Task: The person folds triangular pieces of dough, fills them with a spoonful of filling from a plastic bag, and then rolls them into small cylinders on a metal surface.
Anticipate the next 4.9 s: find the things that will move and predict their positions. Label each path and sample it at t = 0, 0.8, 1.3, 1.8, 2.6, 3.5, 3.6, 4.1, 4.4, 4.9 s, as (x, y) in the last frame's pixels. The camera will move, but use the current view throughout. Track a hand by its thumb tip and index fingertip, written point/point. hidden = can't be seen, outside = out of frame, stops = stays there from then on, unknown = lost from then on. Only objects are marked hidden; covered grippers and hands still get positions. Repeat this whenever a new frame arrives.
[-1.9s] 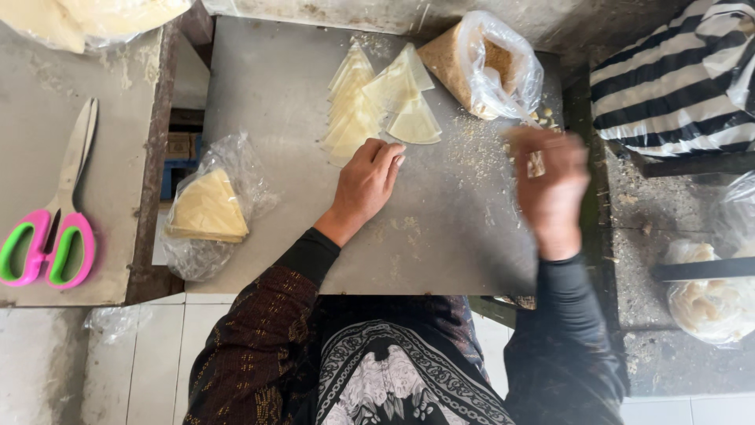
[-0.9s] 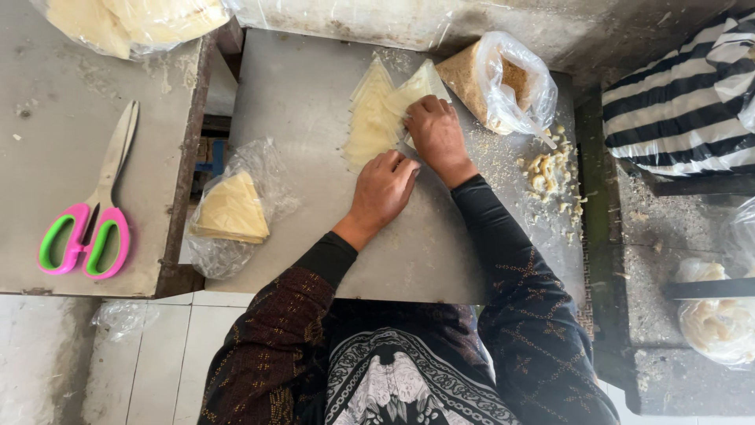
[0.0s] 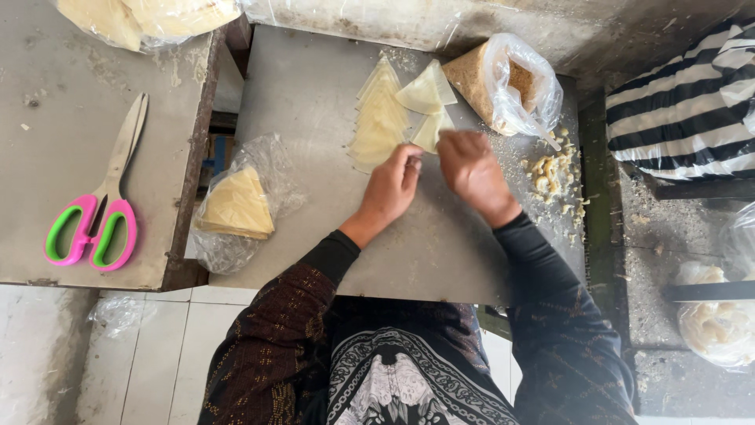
white plastic spoon: (533, 126) (528, 113) (525, 110) (539, 101) (459, 175) (494, 140) (521, 122) (545, 127) stops
triangular dough wrapper: (434, 132) (437, 180) stops
left hand: (419, 163)/(419, 151) (421, 179)/(418, 170) (420, 177)/(417, 167) (419, 178)/(413, 168) (411, 178)/(408, 169) (413, 173)/(410, 168) (413, 174)/(410, 169) (416, 174)/(414, 167) (418, 179)/(418, 169) (419, 182)/(419, 172)
right hand: (449, 152)/(443, 143) (540, 131)/(548, 120) (546, 129)/(544, 124) (566, 128)/(561, 126) (498, 188)/(492, 187) (536, 164)/(533, 159) (566, 147)/(561, 142) (490, 171)/(493, 153) (451, 205)/(447, 192) (445, 196)/(441, 186)

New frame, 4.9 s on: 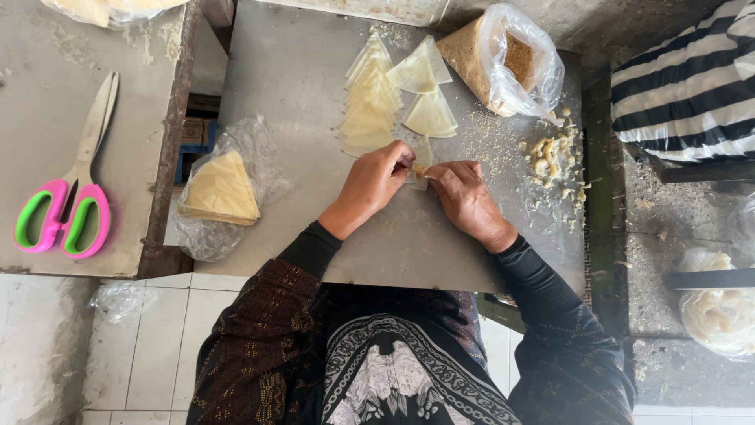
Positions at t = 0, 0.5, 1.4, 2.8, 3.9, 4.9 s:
triangular dough wrapper: (419, 169) (419, 169) (419, 166) (419, 173) (417, 167) (416, 152)
left hand: (407, 169)/(407, 158) (407, 172)/(409, 162) (410, 180)/(410, 170) (411, 181)/(409, 175) (411, 166)/(407, 161) (412, 162)/(412, 146)
right hand: (435, 182)/(430, 172) (426, 185)/(428, 169) (423, 184)/(425, 170) (422, 183)/(425, 172) (424, 174)/(426, 164) (438, 167)/(423, 137)

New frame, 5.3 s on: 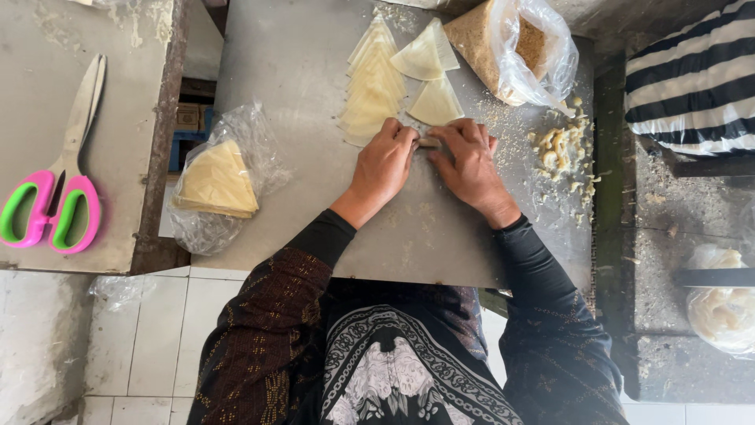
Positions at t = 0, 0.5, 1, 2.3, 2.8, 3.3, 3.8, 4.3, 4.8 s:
white plastic spoon: (553, 100) (553, 100) hidden hidden hidden hidden (544, 83) (550, 64) (564, 59)
triangular dough wrapper: (427, 142) (444, 139) (598, 108) hidden hidden hidden hidden hidden hidden
triangular dough wrapper: hidden (422, 52) (422, 52) (433, 34) (472, 31) (437, 132) (450, 139) (445, 141) (443, 143)
left hand: (415, 144)/(413, 139) (412, 130)/(410, 126) (424, 120)/(419, 111) (388, 65)/(389, 49) (411, 76)/(414, 78) (427, 102)/(418, 111) (434, 141)/(432, 124) (428, 135)/(424, 124) (425, 142)/(419, 131)
right hand: (436, 155)/(432, 130) (451, 145)/(450, 139) (613, 123)/(616, 117) (425, 67)/(427, 66) (488, 26)/(489, 28) (450, 163)/(448, 145) (551, 97)/(560, 92) (566, 98)/(564, 88) (591, 96)/(583, 90)

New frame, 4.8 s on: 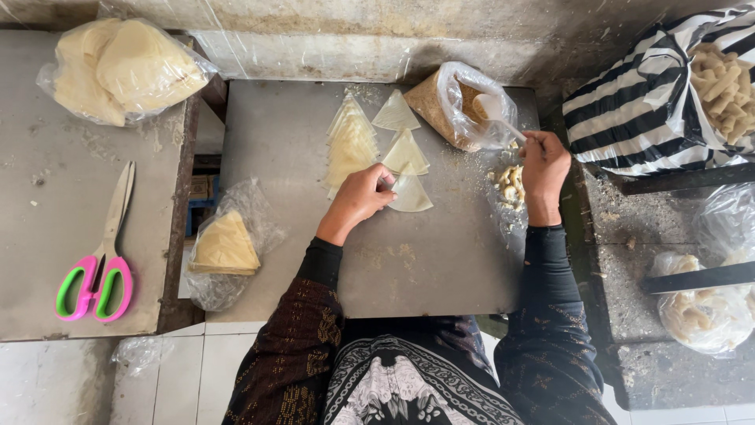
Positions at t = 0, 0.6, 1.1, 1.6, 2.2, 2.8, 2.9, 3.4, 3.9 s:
white plastic spoon: (498, 116) (428, 184) (419, 197) (436, 171) (491, 144) stops
left hand: (395, 195)/(389, 186) (390, 196)/(386, 188) (388, 197)/(386, 187) (390, 192)/(387, 188) (392, 191)/(389, 189) (399, 196)/(396, 189) (400, 197)/(397, 188) (401, 200)/(400, 191) (403, 214)/(402, 198)
right hand: (532, 139)/(525, 135) (475, 192)/(466, 189) (464, 207)/(457, 201) (484, 190)/(480, 187) (469, 181)/(471, 168) (428, 203)/(422, 193) (425, 204)/(420, 194) (411, 209)/(410, 197) (416, 208)/(412, 197)

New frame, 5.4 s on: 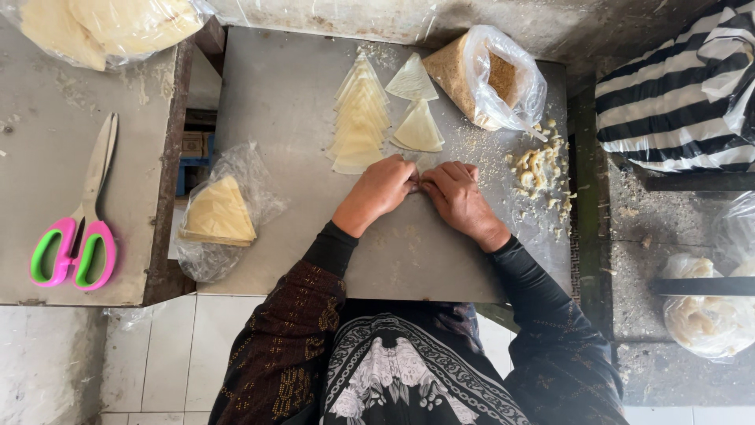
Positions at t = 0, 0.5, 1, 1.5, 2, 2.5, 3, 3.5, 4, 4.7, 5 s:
left hand: (415, 185)/(410, 178) (416, 175)/(410, 170) (419, 178)/(410, 171) (417, 167)/(410, 165) (419, 170)/(412, 163) (417, 166)/(413, 159) (405, 181)/(406, 180) (409, 175)/(413, 164) (425, 176)/(417, 165) (389, 137)/(385, 135) (394, 147)/(391, 146)
right hand: (424, 188)/(424, 179) (421, 187)/(423, 175) (423, 184)/(425, 173) (427, 177)/(428, 168) (428, 175)/(429, 164) (429, 171)/(428, 159) (437, 201)/(427, 183) (443, 186)/(425, 161) (436, 186)/(437, 172) (597, 127)/(604, 119) (422, 163)/(423, 145)

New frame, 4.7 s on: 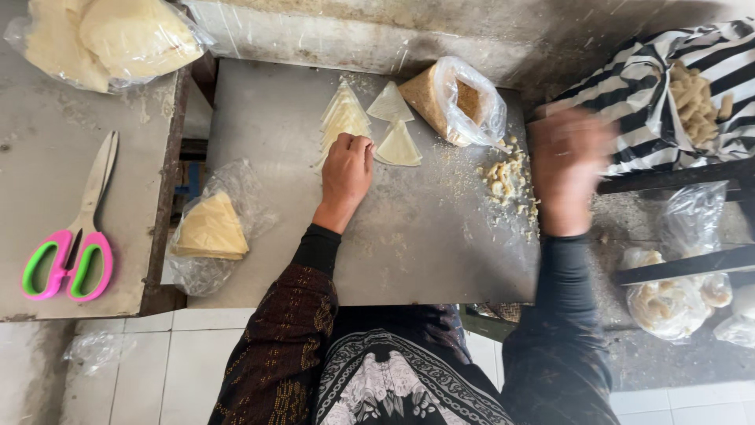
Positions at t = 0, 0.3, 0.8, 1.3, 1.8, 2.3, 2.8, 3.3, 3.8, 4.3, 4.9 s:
white plastic spoon: hidden hidden hidden hidden (472, 123) (469, 115) (466, 118) (487, 102) (425, 171) (415, 181) (477, 120)
triangular dough wrapper: (398, 145) (394, 138) (399, 132) (393, 169) (404, 178) stops
left hand: (372, 147)/(369, 146) (377, 157)/(375, 156) (378, 160)/(374, 159) (379, 157)/(373, 159) (392, 184)/(381, 175) (392, 183)/(384, 171) (389, 181)/(384, 174) (387, 178)/(383, 173) (383, 177)/(381, 174) (383, 177)/(381, 174) (387, 182)/(383, 175)
right hand: (551, 126)/(555, 119) (404, 169)/(404, 152) (413, 146)/(414, 143) (412, 193)/(406, 183) (484, 131)/(490, 123) (480, 133)/(484, 122) (485, 130)/(485, 128) (517, 124)/(513, 122) (463, 179)/(459, 174) (450, 193)/(447, 188) (511, 140)/(507, 142)

